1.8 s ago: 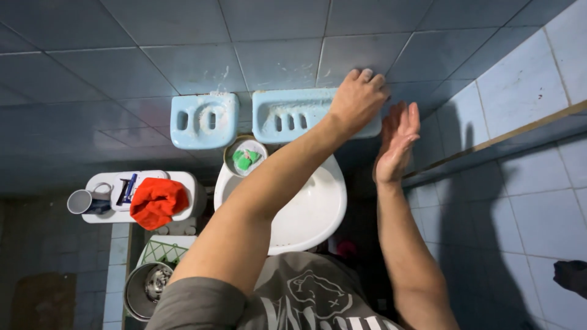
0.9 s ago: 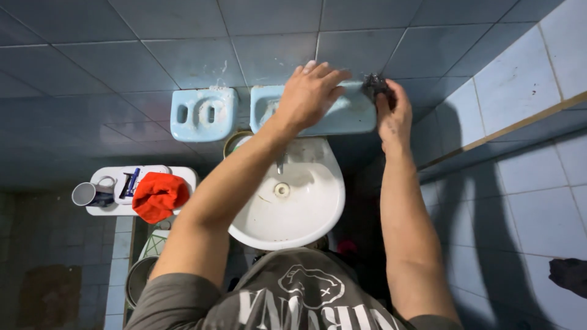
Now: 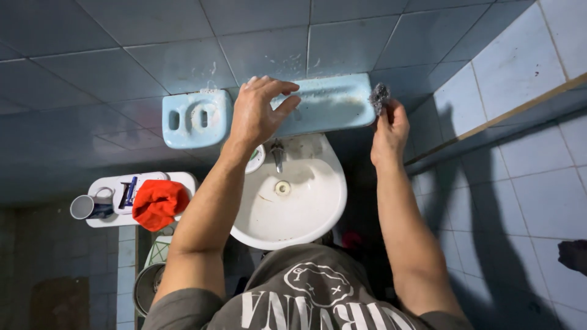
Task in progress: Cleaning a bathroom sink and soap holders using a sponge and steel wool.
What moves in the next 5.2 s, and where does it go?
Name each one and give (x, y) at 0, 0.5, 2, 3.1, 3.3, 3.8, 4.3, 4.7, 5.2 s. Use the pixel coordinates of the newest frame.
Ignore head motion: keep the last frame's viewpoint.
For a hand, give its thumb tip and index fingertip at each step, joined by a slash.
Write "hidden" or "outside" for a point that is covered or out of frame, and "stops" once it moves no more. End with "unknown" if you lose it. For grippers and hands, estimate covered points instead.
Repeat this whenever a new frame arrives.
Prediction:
dark grey steel wool scrubber: (380, 97) (315, 124) (286, 130) (284, 141) (299, 140) (266, 114) (283, 103) (257, 98) (277, 102)
left hand: (295, 102)/(294, 89) (268, 107)/(264, 94) (284, 140)/(286, 119) (285, 137)/(283, 127) (301, 132)/(302, 118) (267, 104)/(262, 100) (278, 98)/(270, 90) (247, 97)/(244, 95) (270, 93)/(275, 88)
right hand: (381, 106)/(382, 97) (319, 140)/(321, 129) (281, 138)/(288, 133) (309, 138)/(310, 118) (308, 136)/(311, 118) (305, 142)/(312, 116) (302, 142)/(309, 118) (307, 139)/(308, 115) (318, 122)/(315, 116)

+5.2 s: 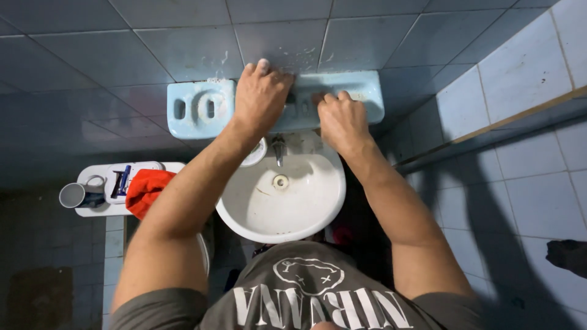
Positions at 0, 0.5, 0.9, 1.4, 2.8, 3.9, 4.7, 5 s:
dark grey steel wool scrubber: (290, 96) (316, 98) (314, 100) (312, 102) (303, 103) (306, 105) (308, 111) (311, 104)
left hand: (284, 87)/(289, 83) (311, 89)/(310, 88) (281, 100)/(282, 96) (309, 97)/(313, 83) (302, 107)/(305, 97) (301, 116)/(318, 98) (305, 112)/(308, 106) (304, 102)/(310, 92)
right hand: (329, 119)/(326, 113) (323, 123)/(322, 109) (344, 123)/(334, 99) (339, 113)/(330, 100) (309, 112)/(313, 104) (312, 119)/(311, 116) (311, 123)/(309, 123) (307, 116)/(305, 114)

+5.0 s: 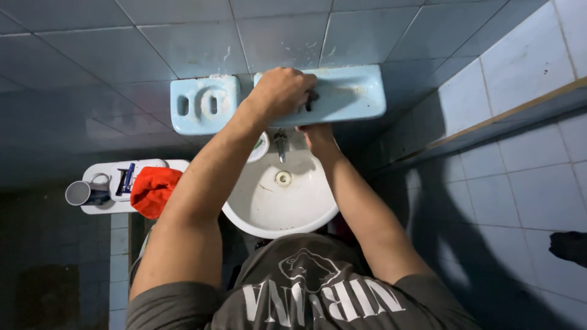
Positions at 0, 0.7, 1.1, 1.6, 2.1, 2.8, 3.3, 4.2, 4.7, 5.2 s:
dark grey steel wool scrubber: (311, 97) (309, 92) (312, 100) (309, 89) (310, 93) (310, 89) (308, 91) (305, 83) (312, 85) (308, 90)
left hand: (304, 95)/(310, 84) (302, 92)/(304, 82) (307, 94)/(304, 89) (302, 81)/(303, 77) (303, 95)/(308, 88) (300, 90)/(300, 80) (299, 91)/(298, 80) (302, 71)/(298, 66) (314, 77)/(312, 67) (311, 91)/(310, 82)
right hand: (307, 108)/(305, 107) (311, 109)/(307, 112) (313, 113)/(309, 118) (304, 108)/(304, 105) (311, 110)/(308, 112) (307, 112)/(303, 110) (312, 106)/(308, 106) (308, 107)/(304, 107) (306, 110)/(305, 113) (304, 118)/(301, 121)

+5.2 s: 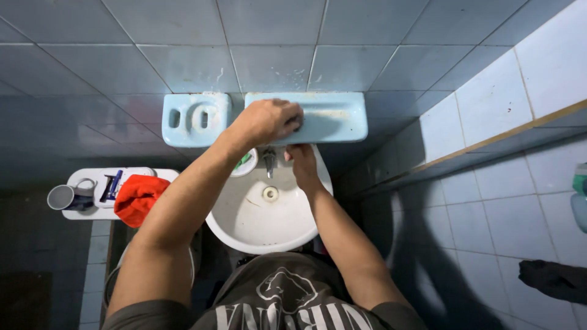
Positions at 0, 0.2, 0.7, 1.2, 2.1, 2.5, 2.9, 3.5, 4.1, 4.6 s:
dark grey steel wool scrubber: (295, 120) (295, 117) (278, 115) (280, 122) (281, 121) (278, 127) (278, 120) stops
left hand: (298, 121)/(298, 113) (292, 113)/(294, 104) (276, 110)/(275, 98) (276, 122)/(285, 110) (279, 127)/(285, 111) (275, 129)/(281, 127) (269, 127)/(283, 122) (279, 117)/(280, 105) (279, 114)/(282, 110) (279, 119)/(282, 113)
right hand: (293, 143)/(290, 146) (290, 137)/(287, 142) (278, 138)/(278, 140) (282, 137)/(280, 136) (283, 134)/(276, 143) (274, 141)/(275, 145) (272, 135)/(271, 138) (278, 139)/(277, 125) (277, 139)/(274, 124) (271, 144)/(269, 131)

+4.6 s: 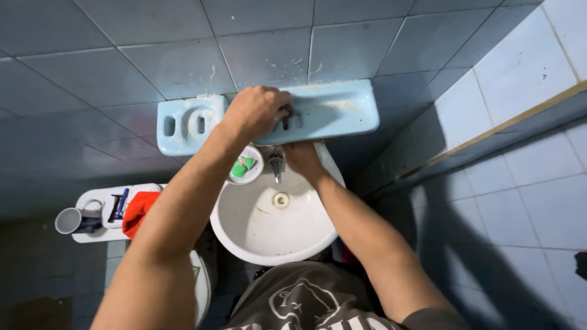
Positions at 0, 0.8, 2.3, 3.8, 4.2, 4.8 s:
dark grey steel wool scrubber: (286, 113) (286, 116) (283, 122) (267, 111) (275, 121) (281, 117)
left hand: (286, 114)/(287, 107) (286, 114)/(285, 108) (284, 127)/(286, 119) (260, 107)/(260, 96) (264, 122)/(276, 110) (277, 124)/(285, 110)
right hand: (279, 142)/(276, 130) (279, 142)/(276, 132) (292, 153)/(291, 160) (268, 141)/(276, 147) (278, 135)/(279, 134) (280, 131)/(279, 133)

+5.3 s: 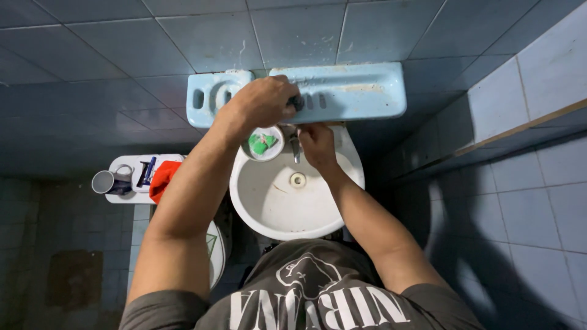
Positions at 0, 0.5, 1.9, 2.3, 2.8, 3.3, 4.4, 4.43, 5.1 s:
dark grey steel wool scrubber: (295, 102) (297, 98) (296, 104) (307, 97) (304, 96) (302, 103) (303, 101) stops
left hand: (291, 112)/(291, 100) (297, 99)/(296, 88) (297, 109)/(297, 104) (306, 95)/(304, 88) (303, 100)/(299, 93) (301, 110)/(300, 99) (307, 106)/(306, 99) (308, 102)/(306, 95) (306, 98)/(301, 89)
right hand: (301, 129)/(299, 127) (297, 120)/(294, 122) (292, 134)/(290, 133) (295, 123)/(294, 112) (301, 127)/(297, 123) (303, 133)/(295, 122) (300, 128)/(295, 128) stops

